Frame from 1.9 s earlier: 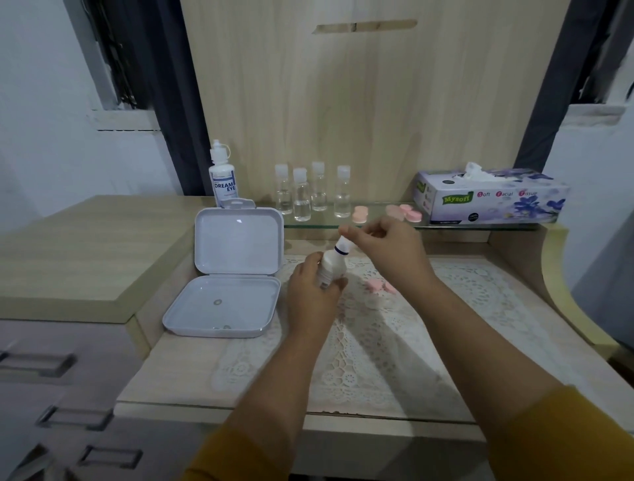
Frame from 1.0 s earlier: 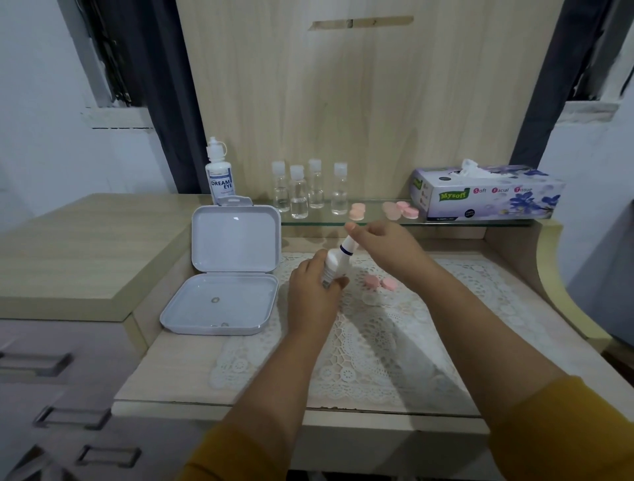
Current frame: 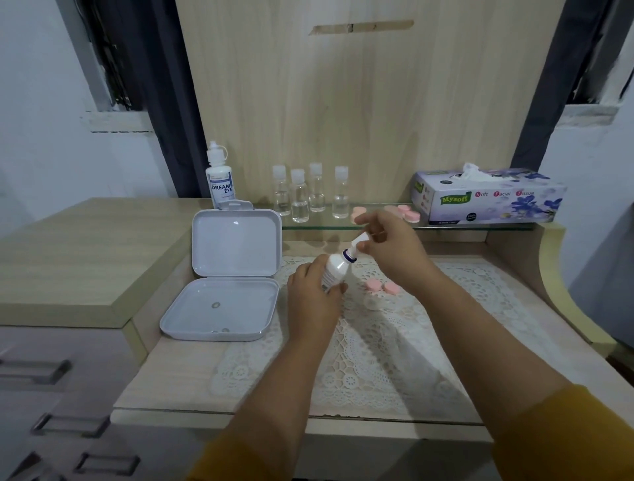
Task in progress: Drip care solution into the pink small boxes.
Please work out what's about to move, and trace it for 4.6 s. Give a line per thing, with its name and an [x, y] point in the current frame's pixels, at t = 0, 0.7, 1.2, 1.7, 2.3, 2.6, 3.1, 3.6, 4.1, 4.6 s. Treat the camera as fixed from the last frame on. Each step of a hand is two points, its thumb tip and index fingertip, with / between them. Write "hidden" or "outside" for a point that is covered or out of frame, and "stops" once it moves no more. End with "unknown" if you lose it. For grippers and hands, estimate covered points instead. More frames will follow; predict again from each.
small white bottle cap: [361, 241] [357, 269] [355, 286] [355, 286] [355, 286] hidden hidden hidden hidden hidden
left hand: [343, 281]/[329, 253] [335, 278]/[316, 254] [337, 283]/[318, 251] [331, 286]/[332, 255] [328, 291]/[339, 263] [327, 292]/[340, 262] stops
right hand: [360, 243]/[356, 221] [358, 280]/[356, 256] [384, 303]/[397, 290] stops

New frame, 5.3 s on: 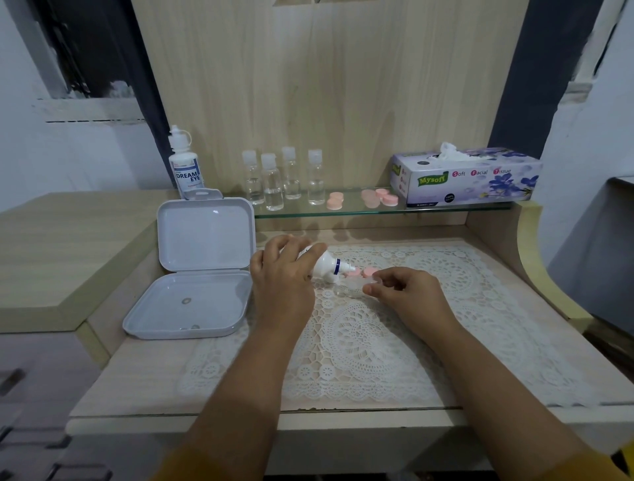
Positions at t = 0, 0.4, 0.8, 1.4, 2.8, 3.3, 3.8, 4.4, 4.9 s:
white solution bottle with blue neck ring: [320, 263] [320, 264] [321, 262] [320, 265] [328, 264] [339, 264] stops
left hand: [301, 277]/[319, 247] [302, 278]/[319, 249] [304, 277]/[319, 246] [306, 282]/[321, 249] [313, 279]/[325, 248] [318, 276]/[340, 247] stops

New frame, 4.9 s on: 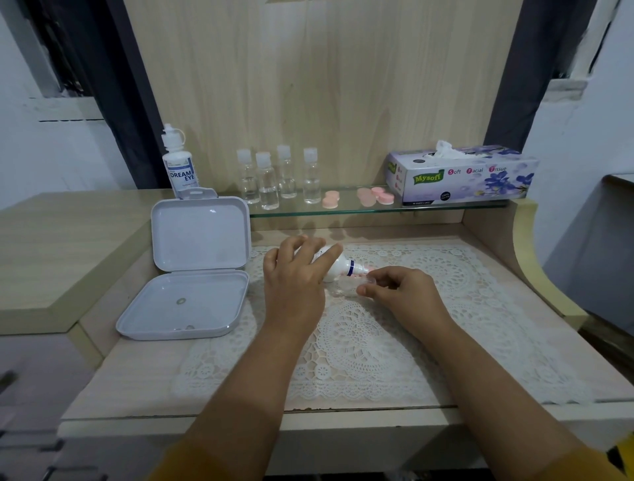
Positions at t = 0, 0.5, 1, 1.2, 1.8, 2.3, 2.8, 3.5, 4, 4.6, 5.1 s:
white solution bottle with blue neck ring: [333, 264] [335, 263] [333, 264] [334, 265] [333, 265] [335, 264] [326, 262] [319, 263] [305, 262] [298, 259] [301, 258]
small white bottle cap: hidden hidden hidden hidden hidden hidden hidden hidden [328, 272] [331, 266] [348, 238]
left hand: [311, 278]/[333, 246] [315, 274]/[334, 244] [312, 277]/[333, 246] [313, 277]/[335, 247] [314, 275]/[333, 246] [316, 278]/[331, 246] [331, 275]/[323, 237] [325, 274]/[314, 240] [307, 273]/[300, 241] [296, 274]/[289, 241] [299, 275]/[295, 241]
right hand: [357, 288]/[362, 278] [357, 287]/[362, 275] [357, 287]/[362, 278] [357, 288]/[363, 279] [357, 288]/[363, 278] [357, 287]/[363, 276] [357, 292]/[368, 282] [354, 297]/[369, 279] [383, 263]/[379, 274] [323, 262]/[326, 251] [356, 239]/[353, 231]

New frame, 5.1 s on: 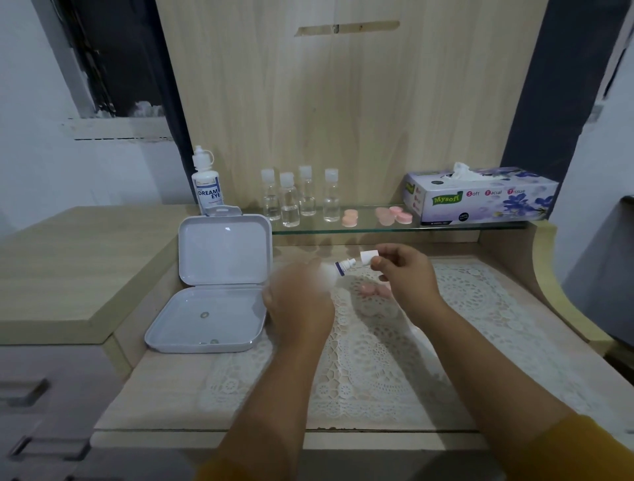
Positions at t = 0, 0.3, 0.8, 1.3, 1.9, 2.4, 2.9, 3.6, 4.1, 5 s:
white solution bottle with blue neck ring: [323, 276] [330, 279] [332, 280] [337, 279] [318, 271] [321, 275] stops
small white bottle cap: [369, 257] [358, 266] [359, 267] [361, 270] [316, 242] stops
pink round lens case lid: [368, 289] [368, 289] [368, 289] [368, 289] [368, 289] [368, 289] [370, 290] [369, 295] [369, 299] [371, 307]
left hand: [319, 292]/[317, 258] [328, 292]/[325, 259] [334, 294]/[327, 260] [343, 298]/[334, 260] [335, 280]/[315, 262] [332, 291]/[347, 281] [346, 300]/[375, 268] [341, 310]/[346, 308] [373, 302]/[376, 282] [376, 305]/[382, 291]
right hand: [377, 258]/[373, 250] [371, 265]/[361, 252] [375, 266]/[361, 245] [369, 257]/[376, 279] [398, 287]/[396, 297] [384, 313]/[389, 301] stops

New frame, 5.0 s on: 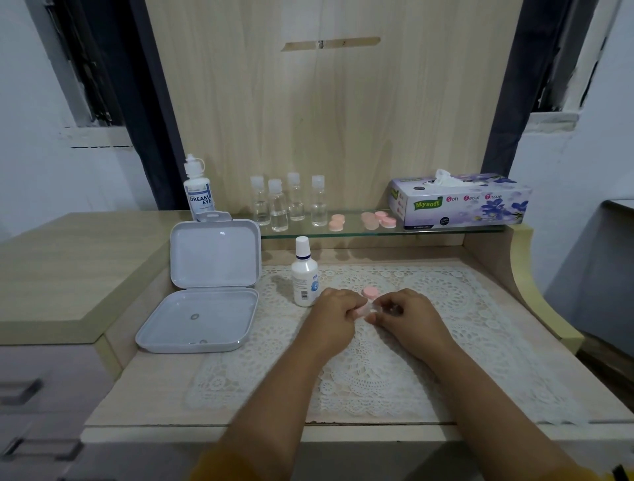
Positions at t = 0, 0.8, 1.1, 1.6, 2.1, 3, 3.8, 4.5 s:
left hand: [360, 306]/[366, 293] [358, 303]/[360, 292] [370, 309]/[351, 302] [359, 306]/[362, 291] [371, 313]/[353, 304] [358, 308]/[359, 296] [363, 308]/[355, 302] [358, 309]/[359, 292]
right hand: [365, 314]/[372, 301] [365, 313]/[373, 303] [363, 312]/[373, 306] [365, 314]/[373, 302] [362, 313]/[372, 302] [365, 313]/[371, 301] [364, 312]/[370, 300] [374, 304]/[373, 287]

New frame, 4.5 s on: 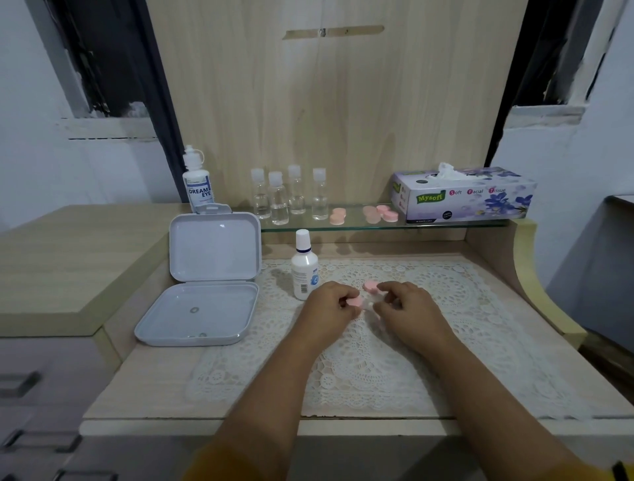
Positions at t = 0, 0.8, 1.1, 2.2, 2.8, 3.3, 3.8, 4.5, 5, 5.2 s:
pink round lens case lid: [371, 286] [384, 296] [382, 294] [370, 299] stops
right hand: [375, 298]/[374, 281] [387, 291]/[382, 292] [385, 290]/[382, 277] [364, 298]/[367, 287] [367, 299]/[356, 290] [362, 302]/[366, 293] [363, 303]/[365, 290] [368, 301]/[371, 269] stops

